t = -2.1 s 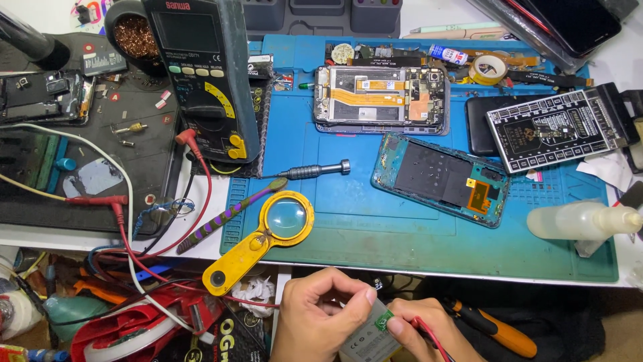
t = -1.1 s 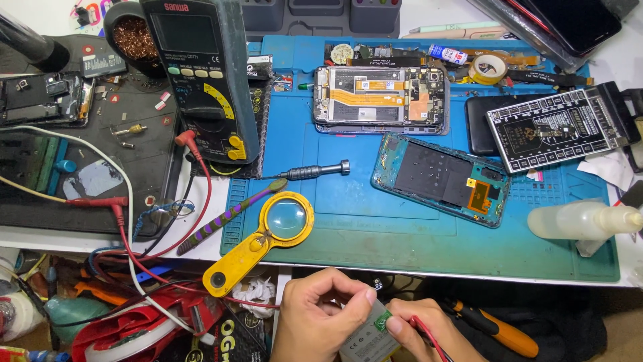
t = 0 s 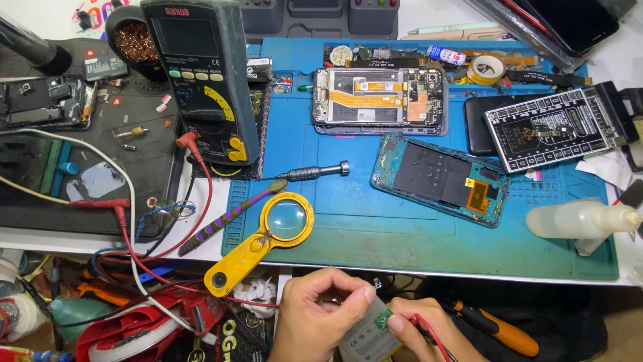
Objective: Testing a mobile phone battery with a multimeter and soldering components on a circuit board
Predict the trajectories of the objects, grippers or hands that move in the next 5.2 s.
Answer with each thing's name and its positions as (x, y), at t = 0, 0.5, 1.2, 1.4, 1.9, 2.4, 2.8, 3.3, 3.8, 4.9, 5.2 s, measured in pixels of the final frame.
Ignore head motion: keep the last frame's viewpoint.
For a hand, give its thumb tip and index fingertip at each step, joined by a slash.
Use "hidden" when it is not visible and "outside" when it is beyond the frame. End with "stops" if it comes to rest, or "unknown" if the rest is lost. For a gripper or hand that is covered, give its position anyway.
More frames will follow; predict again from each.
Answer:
phone battery with yellow edges: (370, 337) (361, 266) (369, 220) (372, 218) (375, 219) (369, 213) (360, 215) (358, 209) (359, 210) (363, 214) (350, 219)
red and black clip leads: (427, 333) (431, 292) (402, 304) (405, 301) (407, 296) (407, 296) (403, 296) (381, 316) (397, 321) (398, 339) (398, 339)
left hand: (368, 291)/(368, 297) (352, 275)/(358, 273) (383, 224)/(391, 193) (384, 225)/(387, 207) (372, 264)/(382, 241) (358, 253)/(383, 234) (369, 288)/(405, 261) (356, 283)/(407, 260) (367, 289)/(407, 259) (376, 264)/(401, 230) (391, 290)/(406, 253)
right hand: (387, 317)/(405, 339) (403, 276)/(408, 327) (412, 311)/(415, 324) (419, 319)/(428, 327) (416, 313)/(425, 319) (412, 306)/(421, 314) (407, 305)/(413, 310) (386, 334)/(401, 336) outside/(409, 342) (443, 296)/(426, 283) (435, 292)/(415, 264)

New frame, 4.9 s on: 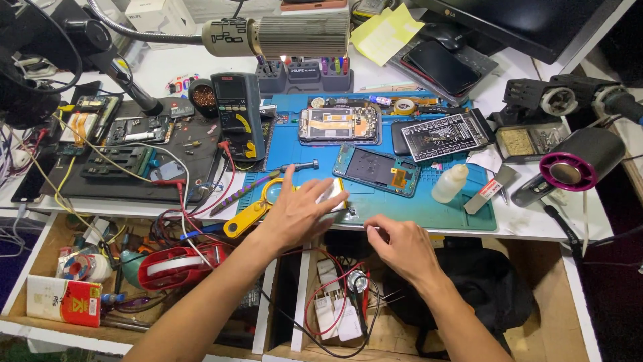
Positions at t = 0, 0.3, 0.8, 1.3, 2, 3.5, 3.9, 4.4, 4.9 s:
left hand: (332, 218)/(347, 194) (339, 230)/(349, 206) (226, 125)/(188, 99) (260, 134)/(189, 105) (239, 127)/(239, 145) (193, 113)/(191, 112) (226, 108)/(212, 93) (224, 108)/(203, 95) (222, 109)/(203, 97)
right hand: (371, 232)/(363, 228) (369, 233)/(359, 218) (374, 223)/(366, 208) (376, 220)/(369, 213) (377, 219)/(369, 217) stops

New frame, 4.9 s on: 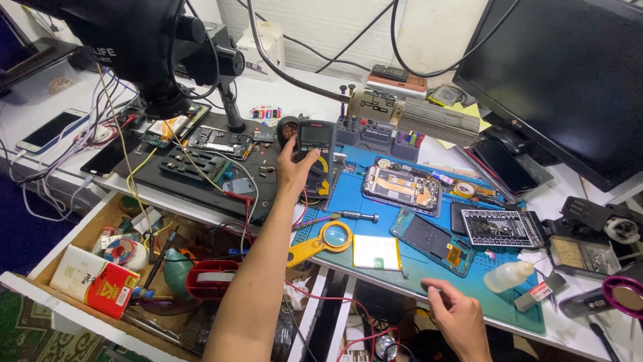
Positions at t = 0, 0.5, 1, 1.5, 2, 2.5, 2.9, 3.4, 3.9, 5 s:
red tape dispenser: (211, 280) (211, 280) (211, 280) (211, 280) (211, 280) (211, 280) (207, 303) (224, 288) stops
left hand: (316, 151)/(296, 134) (317, 151)/(295, 135) (268, 145)/(265, 130) (245, 231)/(235, 245) (274, 231)/(272, 226) (212, 254)/(220, 245) (179, 267)/(187, 258) (208, 238)/(213, 233) (194, 209)/(206, 188) (146, 217)/(139, 188)
right hand: (432, 289)/(420, 287) (432, 290)/(420, 287) (434, 293)/(422, 288) (385, 305)/(374, 292) (319, 273)/(310, 265) (255, 250)/(256, 245) (245, 280)/(245, 272) (257, 267)/(248, 251) (220, 251)/(218, 247) (221, 229)/(206, 209)

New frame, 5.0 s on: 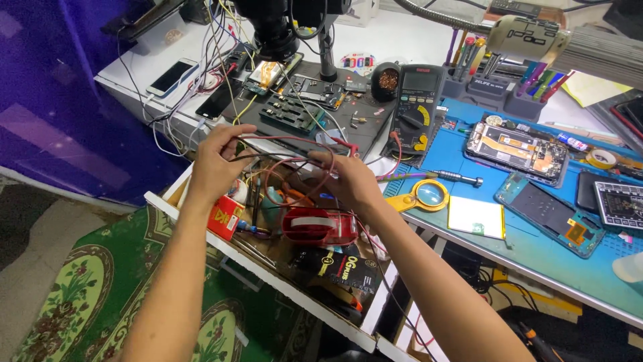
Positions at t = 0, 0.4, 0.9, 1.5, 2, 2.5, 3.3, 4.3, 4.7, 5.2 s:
red multimeter probe: hidden hidden (218, 177) (306, 202) (221, 252) (339, 262) hidden hidden (411, 194) (509, 223)
black multimeter probe: hidden hidden hidden hidden (250, 128) (301, 178) (413, 291) (398, 306) (517, 323) (526, 307)
left hand: (259, 155)/(256, 128) (230, 153)/(240, 99) (226, 48)/(227, 29) (302, 203)/(304, 204) (212, 127)/(212, 129) (325, 177)/(395, 193) (410, 201)/(363, 215) (124, 211)/(142, 153) (382, 253)/(398, 214) (505, 342)/(499, 246)
right hand: (322, 173)/(309, 153) (330, 162)/(330, 171) (316, 199)/(305, 176) (337, 169)/(325, 160) (329, 218)/(324, 209) (310, 124)/(313, 131) (356, 294)/(362, 227) (397, 354)/(381, 345) outside outside

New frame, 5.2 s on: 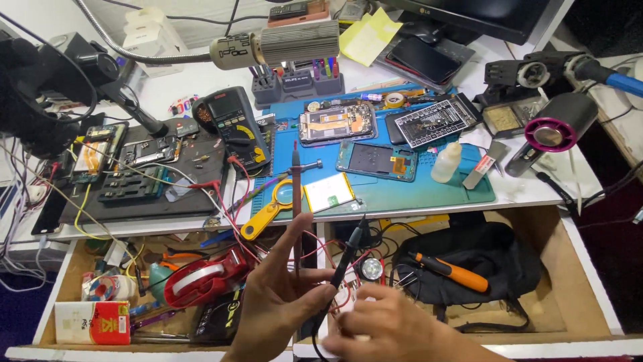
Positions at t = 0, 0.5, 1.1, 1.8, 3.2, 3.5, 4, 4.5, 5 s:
red multimeter probe: (296, 196) (353, 229) (344, 268) (322, 187) (314, 198) (303, 199) (311, 209) (285, 205) (297, 212)
black multimeter probe: (349, 251) (409, 239) (396, 261) (407, 219) (413, 222) (399, 217) (391, 217) (378, 228) (381, 229)
left hand: (333, 292)/(303, 217) (349, 268)/(357, 250) (366, 254)/(371, 265) (332, 220)/(327, 188) (308, 192)/(322, 187) (317, 193)/(321, 188) (328, 205)/(331, 202) (296, 200)/(290, 195) (322, 210)/(308, 192)
right hand: (333, 330)/(330, 338) (381, 234)/(397, 237) (372, 257)/(378, 254) (387, 203)/(393, 205) (394, 206)/(393, 184) (374, 198)/(369, 195) (370, 202)/(365, 201) (359, 216)/(353, 212) (361, 217)/(356, 215)

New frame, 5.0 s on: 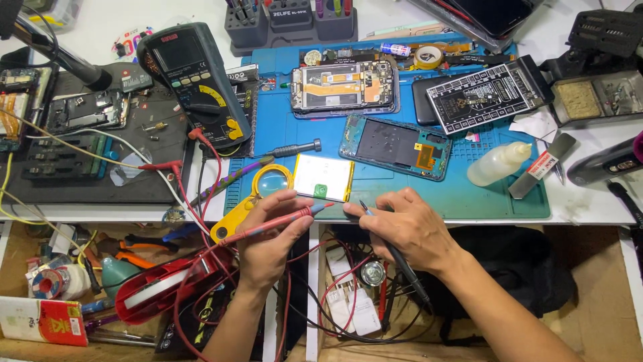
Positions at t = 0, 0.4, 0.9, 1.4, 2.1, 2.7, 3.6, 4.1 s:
red multimeter probe: (281, 220) (298, 224) (307, 223) stops
black multimeter probe: (394, 251) (395, 252) (398, 254) (398, 249) (401, 242) (401, 243) (406, 226) (407, 214)
left hand: (316, 218)/(297, 192) (328, 217)/(325, 210) (335, 216)/(330, 213) stops
right hand: (368, 233)/(362, 228) (377, 232)/(364, 225) (374, 235)/(361, 227) (374, 230)/(361, 220) (377, 222)/(369, 219) (378, 222)/(369, 220) (366, 214)/(360, 203) (365, 211)/(360, 210)

